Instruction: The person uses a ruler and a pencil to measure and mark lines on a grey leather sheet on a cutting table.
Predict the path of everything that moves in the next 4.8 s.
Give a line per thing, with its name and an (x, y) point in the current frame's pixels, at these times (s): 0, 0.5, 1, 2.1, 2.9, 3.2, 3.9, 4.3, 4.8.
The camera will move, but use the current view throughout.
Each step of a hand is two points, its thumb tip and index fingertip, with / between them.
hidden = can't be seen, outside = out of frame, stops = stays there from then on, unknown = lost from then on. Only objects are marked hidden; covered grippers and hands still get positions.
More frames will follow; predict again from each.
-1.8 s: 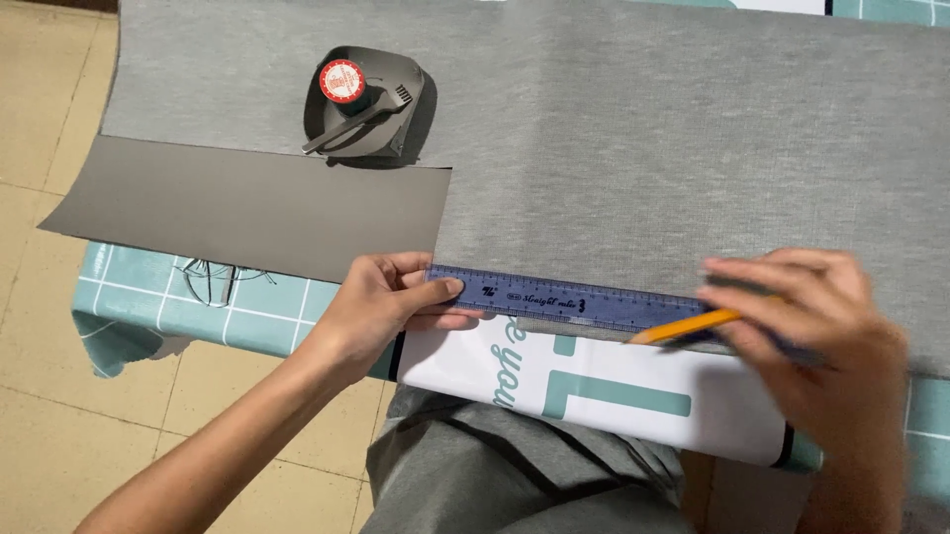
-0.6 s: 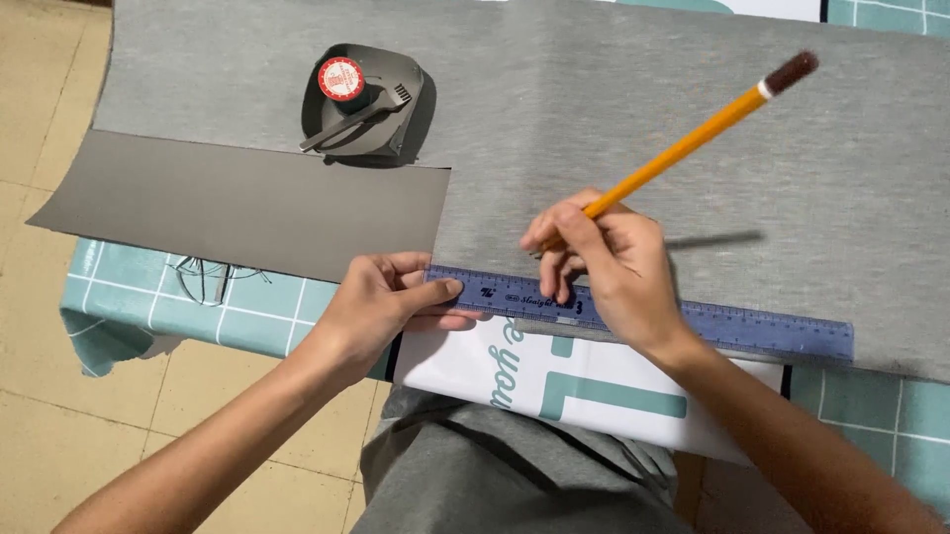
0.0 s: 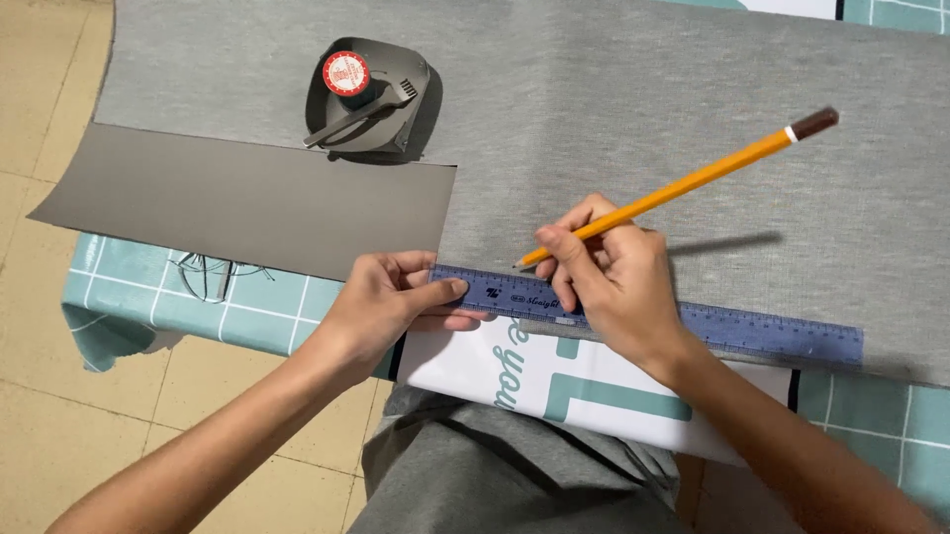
orange pencil: (675, 188) (661, 197) (656, 209) (647, 209) (657, 209) (652, 213) (681, 205) (706, 219) (691, 226)
right hand: (549, 227)/(546, 249) (535, 235)/(541, 263) (530, 238)/(536, 265) (527, 241)/(533, 270) (531, 238)/(538, 266) (527, 243)/(534, 270) (542, 234)/(542, 257) (562, 246)/(563, 269) (554, 245)/(556, 269)

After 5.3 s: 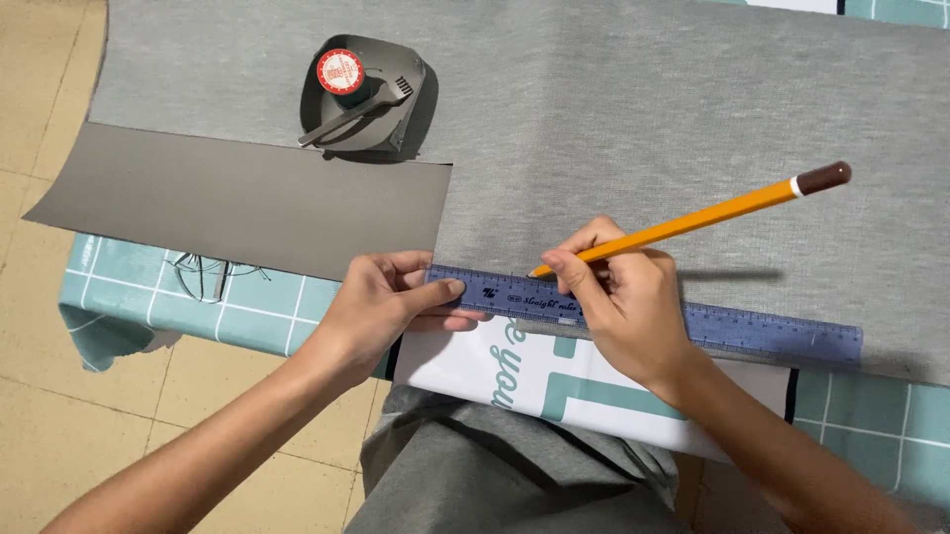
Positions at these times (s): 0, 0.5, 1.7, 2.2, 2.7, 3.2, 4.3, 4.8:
orange pencil: (692, 221) (693, 216) (697, 218) (694, 222) (685, 224) (699, 218) (754, 216) (758, 230)
right hand: (554, 245)/(555, 270) (557, 241)/(558, 270) (559, 242)/(558, 269) (556, 242)/(556, 270) (552, 246)/(553, 272) (564, 243)/(567, 272) (602, 239)/(600, 272) (602, 247)/(603, 279)

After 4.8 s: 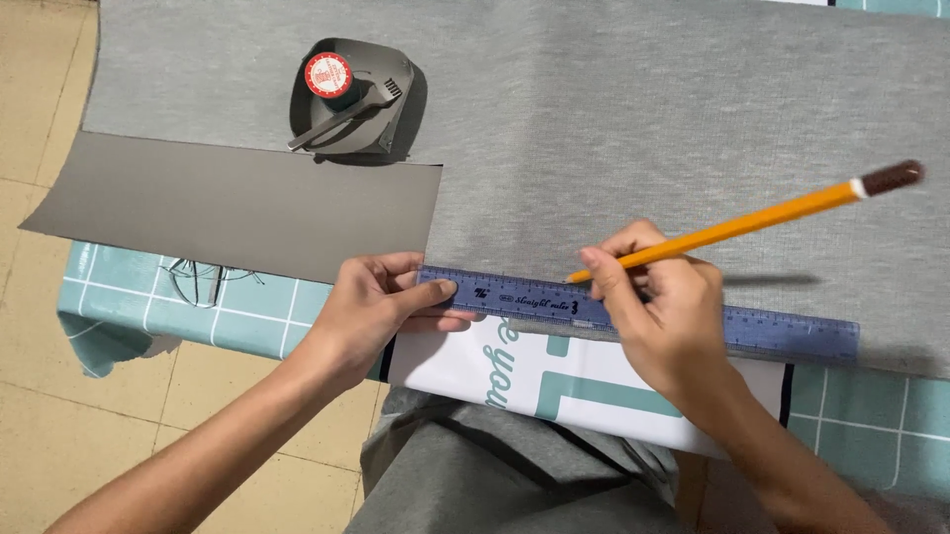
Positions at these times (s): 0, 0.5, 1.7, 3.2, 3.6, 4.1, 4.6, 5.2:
blue plastic ruler: (637, 313) (636, 314) (636, 315) (639, 312) (698, 285) (774, 213) (770, 225) (807, 208)
orange pencil: (747, 224) (749, 229) (728, 244) (679, 376) (767, 383) (801, 280) (779, 283) (820, 278)
left hand: (443, 292)/(450, 282) (443, 292)/(450, 281) (440, 293)/(448, 281) (455, 285)/(441, 285) (445, 257)/(429, 277) (506, 330)/(480, 306) (573, 344)/(581, 306) (575, 330)/(602, 299)
right hand: (592, 244)/(594, 276) (601, 250)/(603, 281) (588, 261)/(594, 286) (595, 331)/(616, 295) (691, 308)/(710, 296) (745, 219)/(768, 203) (734, 230)/(757, 202) (779, 219)/(812, 198)

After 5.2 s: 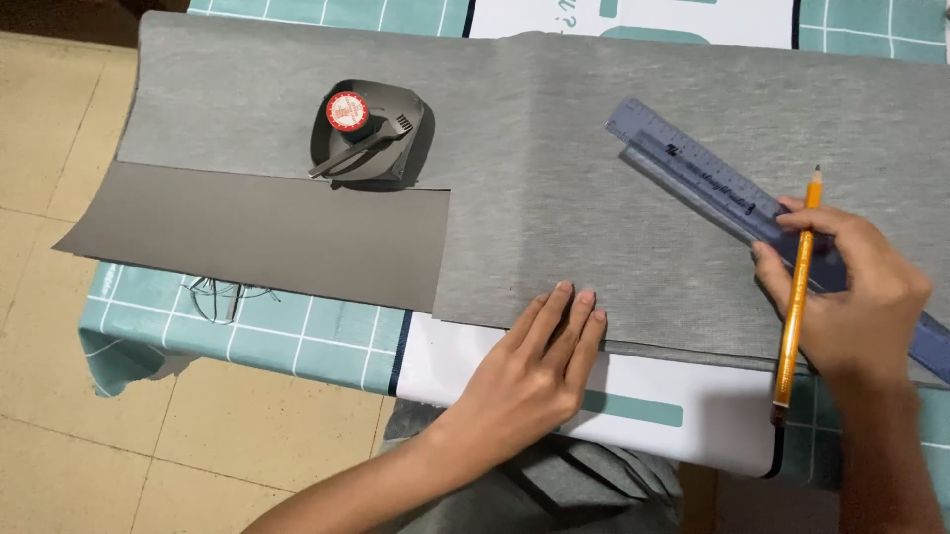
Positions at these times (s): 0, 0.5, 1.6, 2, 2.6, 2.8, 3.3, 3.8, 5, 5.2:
blue plastic ruler: (782, 230) (772, 226) (730, 190) (722, 205) (677, 242) (667, 285) (576, 278) (543, 270) (555, 148) (564, 148)
orange pencil: (799, 294) (792, 293) (772, 264) (755, 274) (721, 325) (696, 347) (653, 340) (682, 353) (666, 363) (666, 361)
left hand: (575, 344)/(599, 315) (589, 341)/(610, 318) (440, 204)/(446, 181) (423, 201)/(429, 182) (472, 248)/(438, 238) (556, 331)/(536, 267) (549, 297)/(554, 234) (553, 324)/(550, 245) (550, 286)/(571, 197) (565, 310)/(578, 194)
right hand: (759, 241)/(785, 220) (748, 240)/(778, 218) (734, 218)/(746, 191) (714, 228)/(725, 203) (669, 268)/(699, 248) (644, 296)/(672, 267) (596, 286)/(612, 262) (627, 299)/(608, 280) (591, 344)/(608, 305) (592, 342)/(610, 305)

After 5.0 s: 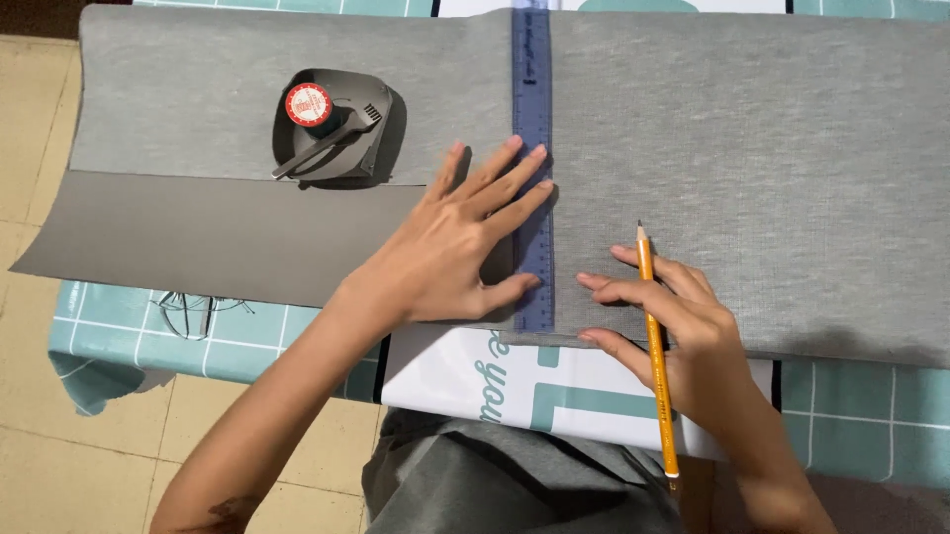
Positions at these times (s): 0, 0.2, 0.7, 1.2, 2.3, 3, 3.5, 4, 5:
left hand: (535, 279)/(553, 183) (552, 304)/(560, 180) (552, 306)/(558, 176) (554, 310)/(558, 177) (555, 310)/(559, 178) (553, 311)/(558, 178) (552, 314)/(556, 180) (551, 318)/(555, 184) (555, 321)/(541, 162)
right hand: (580, 339)/(596, 298) (580, 336)/(597, 297) (580, 338)/(595, 297) (580, 339)/(597, 298) (580, 340)/(597, 299) (579, 338)/(597, 300) (578, 340)/(595, 299) (578, 339)/(594, 299) (571, 343)/(578, 290)

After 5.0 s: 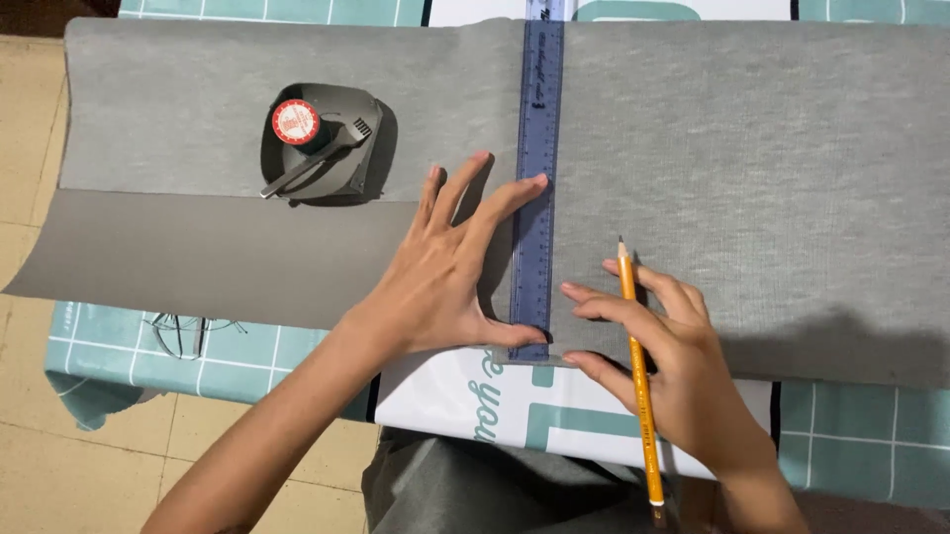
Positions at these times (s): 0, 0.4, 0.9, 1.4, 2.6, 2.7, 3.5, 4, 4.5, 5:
orange pencil: (640, 378) (622, 355) (566, 332) (567, 328) (688, 378) (681, 377) (670, 391) (685, 392) stops
left hand: (549, 344)/(532, 183) (548, 344)/(531, 180) (421, 267)/(377, 169) (362, 258)/(389, 224) (524, 342)/(552, 200) (524, 341)/(552, 199) (526, 345)/(538, 184) (542, 348)/(538, 182) stops
right hand: (565, 366)/(572, 313) (556, 336)/(564, 291) (527, 332)/(560, 303) (526, 335)/(554, 300) (632, 319)/(677, 336) (626, 322)/(671, 339) (621, 316)/(619, 318) (638, 306)/(621, 310) stops

